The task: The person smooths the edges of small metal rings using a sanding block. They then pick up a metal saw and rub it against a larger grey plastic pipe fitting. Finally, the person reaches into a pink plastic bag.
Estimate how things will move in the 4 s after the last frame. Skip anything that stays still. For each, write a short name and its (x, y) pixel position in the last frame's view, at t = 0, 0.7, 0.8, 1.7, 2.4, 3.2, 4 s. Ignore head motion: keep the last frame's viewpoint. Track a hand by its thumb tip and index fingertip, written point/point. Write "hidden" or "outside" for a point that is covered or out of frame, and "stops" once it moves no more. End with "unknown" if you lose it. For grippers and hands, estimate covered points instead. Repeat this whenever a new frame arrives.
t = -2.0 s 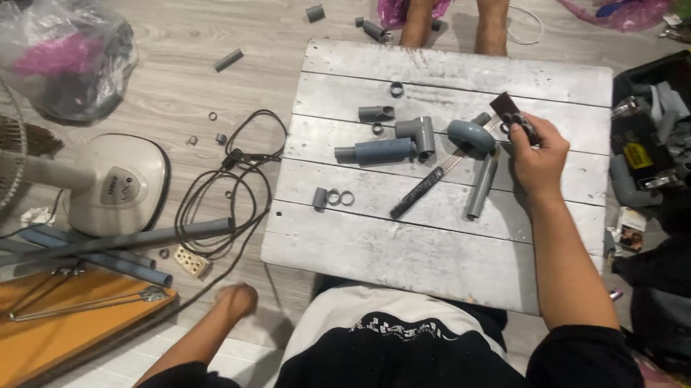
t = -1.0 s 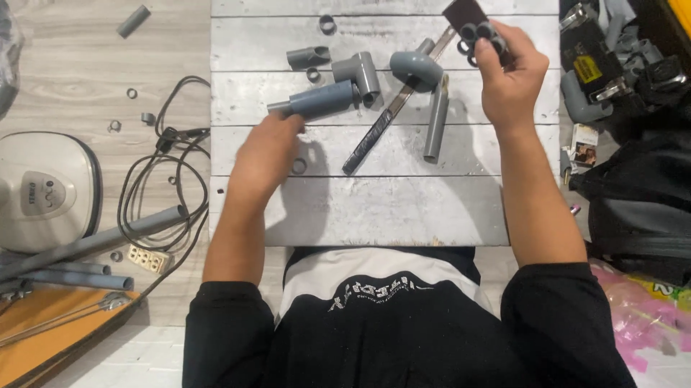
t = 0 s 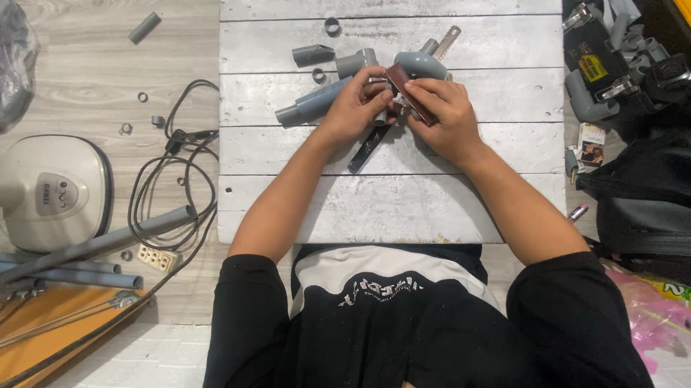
dark red sanding block: (406, 88) (405, 83) (406, 84) (403, 80) (399, 81) (414, 73) (425, 63)
cluster of small grey rings: (401, 102) (403, 98) (404, 99) (399, 96) (398, 97) (411, 87) (408, 134)
left hand: (392, 94)/(394, 73) (393, 98)/(388, 70) (393, 95)/(390, 71) (396, 96)/(397, 82) (399, 97)/(399, 88) (400, 100)/(398, 76) (420, 138)/(415, 114)
right hand: (413, 116)/(406, 88) (415, 106)/(408, 81) (415, 107)/(408, 82) (416, 107)/(408, 84) (414, 108)/(403, 88) (421, 95)/(428, 65) (434, 83)/(435, 60)

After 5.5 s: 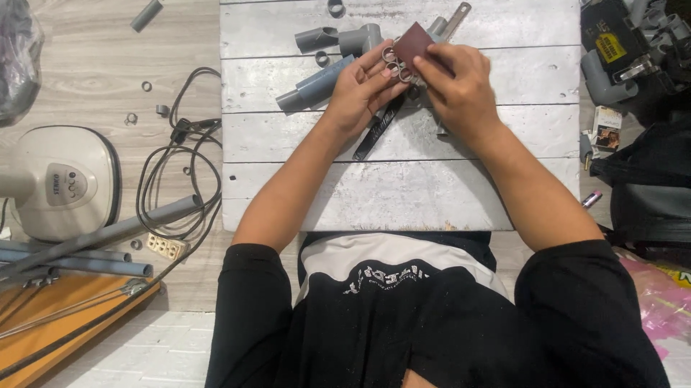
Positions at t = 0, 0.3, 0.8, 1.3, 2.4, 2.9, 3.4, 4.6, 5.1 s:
right hand: (422, 77)/(415, 61) (424, 72)/(416, 61) (427, 74)/(419, 58) (420, 77)/(415, 64) (422, 81)/(405, 68) (416, 87)/(407, 71) (420, 82)/(410, 68) (417, 94)/(406, 70) (428, 80)/(413, 63)

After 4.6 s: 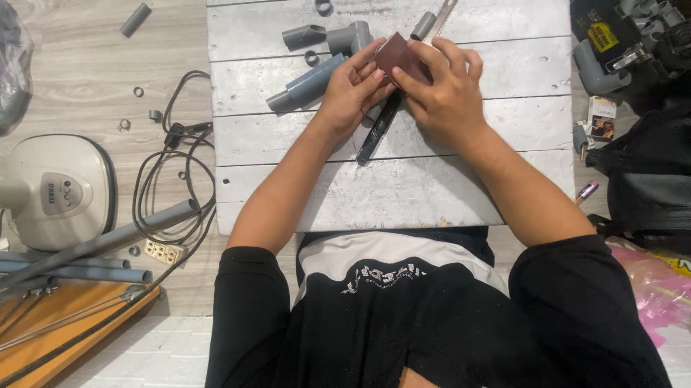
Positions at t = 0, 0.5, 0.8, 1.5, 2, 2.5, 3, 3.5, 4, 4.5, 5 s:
dark red sanding block: (397, 57) (408, 46) (408, 49) (404, 55) (399, 55) (401, 57) (410, 54) (415, 48) (413, 50) (405, 57) (400, 62)
right hand: (407, 92)/(395, 69) (418, 78)/(401, 62) (418, 83)/(401, 64) (422, 85)/(402, 69) (407, 90)/(395, 69) (405, 91)/(393, 71) (420, 82)/(400, 68) (428, 78)/(409, 58) (422, 75)/(409, 60) (416, 80)/(403, 71) (411, 93)/(396, 77)

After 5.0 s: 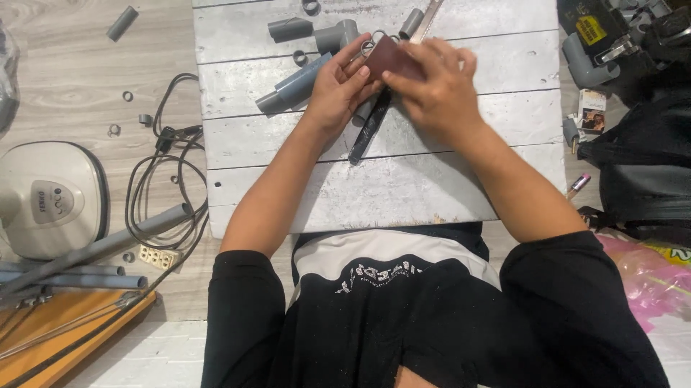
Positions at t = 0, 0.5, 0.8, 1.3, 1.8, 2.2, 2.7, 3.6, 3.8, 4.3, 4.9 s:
dark red sanding block: (389, 60) (386, 56) (383, 55) (382, 55) (382, 57) (393, 46) (390, 50) (382, 60) (396, 48) stops
right hand: (400, 91)/(384, 75) (398, 90)/(385, 73) (396, 90)/(383, 72) (401, 88)/(383, 71) (396, 92)/(382, 73) (408, 80)/(392, 61) (404, 82)/(391, 67) (396, 94)/(381, 76) (408, 81)/(393, 63) (413, 81)/(395, 59) (414, 80)/(396, 62)

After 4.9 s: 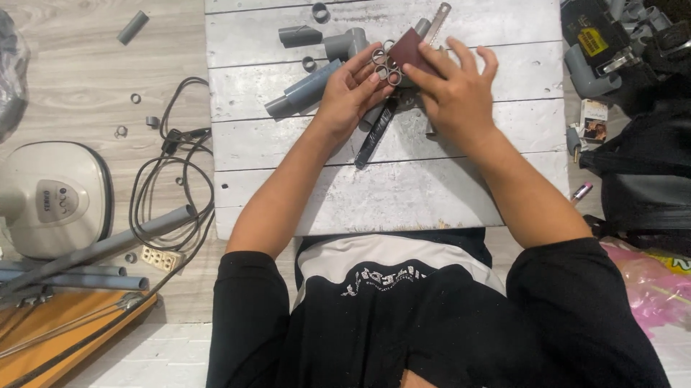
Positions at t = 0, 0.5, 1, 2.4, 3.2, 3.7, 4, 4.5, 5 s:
dark red sanding block: (408, 51) (400, 58) (392, 68) (391, 65) (392, 66) (399, 51) (405, 45) (392, 59) (390, 64)
right hand: (422, 86)/(406, 68) (414, 95)/(398, 74) (409, 103)/(391, 85) (407, 103)/(389, 82) (399, 101)/(385, 88) (410, 83)/(402, 65) (418, 82)/(405, 60) (412, 93)/(393, 72) (405, 100)/(388, 78)

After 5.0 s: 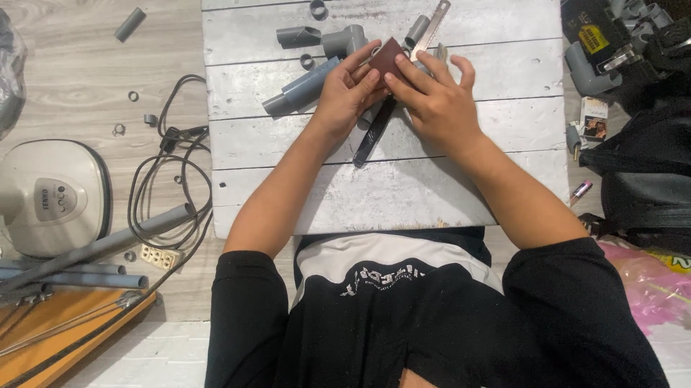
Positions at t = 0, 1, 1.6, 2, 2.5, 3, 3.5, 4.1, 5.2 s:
dark red sanding block: (389, 61) (399, 50) (406, 45) (402, 49) (401, 47) (387, 58) (400, 48) stops
right hand: (404, 98)/(387, 75) (419, 88)/(399, 64) (420, 85)/(399, 63) (424, 85)/(401, 62) (423, 82)/(402, 59) (399, 92)/(387, 73) (413, 87)/(397, 61) (412, 91)/(392, 66) (423, 92)/(398, 66)

